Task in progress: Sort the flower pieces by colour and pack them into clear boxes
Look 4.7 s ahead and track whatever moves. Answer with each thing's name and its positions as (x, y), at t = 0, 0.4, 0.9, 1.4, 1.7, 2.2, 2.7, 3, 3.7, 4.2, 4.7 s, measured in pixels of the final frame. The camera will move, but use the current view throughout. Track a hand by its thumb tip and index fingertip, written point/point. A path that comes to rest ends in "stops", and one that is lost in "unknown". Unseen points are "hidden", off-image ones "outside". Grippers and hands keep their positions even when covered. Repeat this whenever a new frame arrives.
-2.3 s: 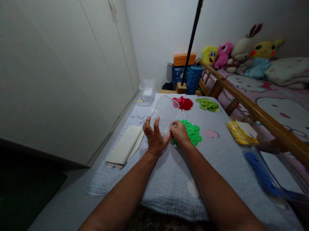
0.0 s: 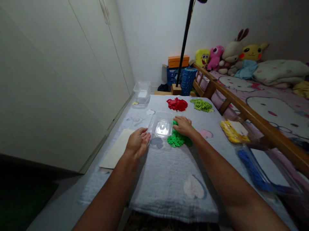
green flower piece: hidden hidden hidden (179, 131) (168, 132) (164, 138) stops
green flower piece: hidden hidden hidden hidden hidden hidden hidden (178, 133) (157, 138) stops
left hand: (148, 129)/(145, 127) (157, 129)/(157, 126) (152, 135)/(154, 130) (153, 133)/(152, 126) (152, 130)/(150, 125) stops
right hand: (174, 126)/(172, 121) (173, 134)/(171, 127) (178, 134)/(176, 133) (180, 128)/(177, 129) (168, 128)/(166, 127) (166, 134)/(163, 137) (177, 134)/(176, 132) (178, 132)/(178, 132) (159, 135)/(156, 138) (176, 134)/(175, 132) (178, 137)/(178, 138)

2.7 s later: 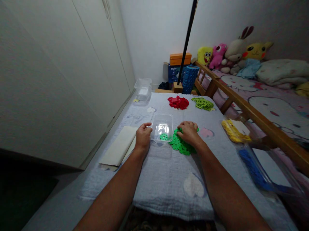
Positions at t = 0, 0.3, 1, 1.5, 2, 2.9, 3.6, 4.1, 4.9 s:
green flower piece: hidden (179, 132) (158, 136) (156, 136) (156, 137) (156, 137) (156, 137) hidden hidden
green flower piece: hidden hidden hidden hidden (177, 136) (164, 134) (164, 134) hidden hidden
green flower piece: hidden hidden hidden hidden hidden hidden (183, 125) (159, 131) (159, 133)
right hand: (178, 133)/(177, 130) (179, 130)/(178, 130) (160, 132)/(156, 135) (177, 133)/(176, 130) (179, 135)/(179, 136) (173, 120)/(170, 120) (184, 126)/(184, 123) (161, 127)/(159, 128) unknown

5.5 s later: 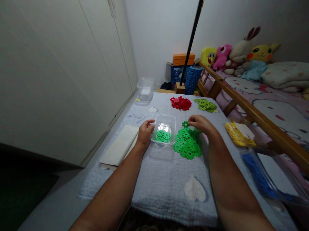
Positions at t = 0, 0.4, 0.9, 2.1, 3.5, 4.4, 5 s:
green flower piece: (185, 124) (164, 130) (166, 132) hidden hidden hidden hidden
green flower piece: hidden (197, 130) (197, 130) (197, 130) (198, 129) (168, 127) hidden
right hand: (188, 124)/(187, 125) (168, 126)/(165, 128) (180, 119)/(177, 119) (170, 123)/(170, 122) (198, 130)/(200, 127) (174, 122)/(171, 122) (185, 135)/(183, 133)

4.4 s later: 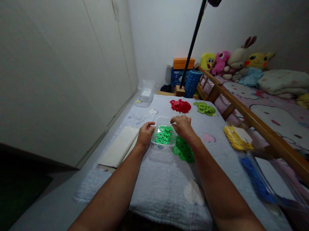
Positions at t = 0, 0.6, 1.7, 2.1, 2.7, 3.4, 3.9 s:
green flower piece: hidden (183, 136) (167, 130) hidden hidden hidden hidden
green flower piece: hidden hidden hidden hidden (192, 136) (188, 135) (165, 133)
right hand: (174, 124)/(171, 124) (184, 138)/(183, 135) (167, 127)/(166, 126) (173, 123)/(169, 120) (192, 137)/(192, 136) (188, 136)/(191, 135) (167, 131)/(166, 131)

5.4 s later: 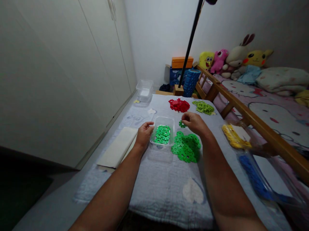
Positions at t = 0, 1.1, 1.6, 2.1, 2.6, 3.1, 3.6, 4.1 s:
green flower piece: hidden (191, 136) (190, 135) (167, 135) hidden hidden hidden hidden
green flower piece: hidden hidden hidden hidden hidden (197, 142) (182, 130) (158, 137)
right hand: (182, 123)/(182, 123) (192, 137)/(190, 135) (189, 134)/(192, 132) (169, 132)/(166, 134) (179, 125)/(174, 126) (200, 143)/(196, 140) (184, 130)/(185, 130) (162, 136)/(158, 137)

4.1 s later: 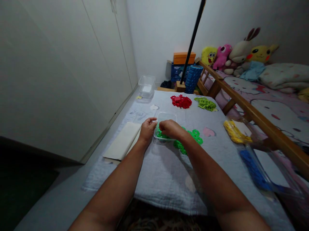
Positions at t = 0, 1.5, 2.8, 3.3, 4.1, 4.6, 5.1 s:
green flower piece: hidden hidden (192, 142) (188, 131) (165, 127) hidden hidden
right hand: (165, 130)/(162, 132) (189, 129)/(191, 130) (192, 143)/(190, 141) (190, 131)/(190, 131) (167, 125)/(164, 125) (183, 144)/(180, 140) (179, 143)/(178, 140)

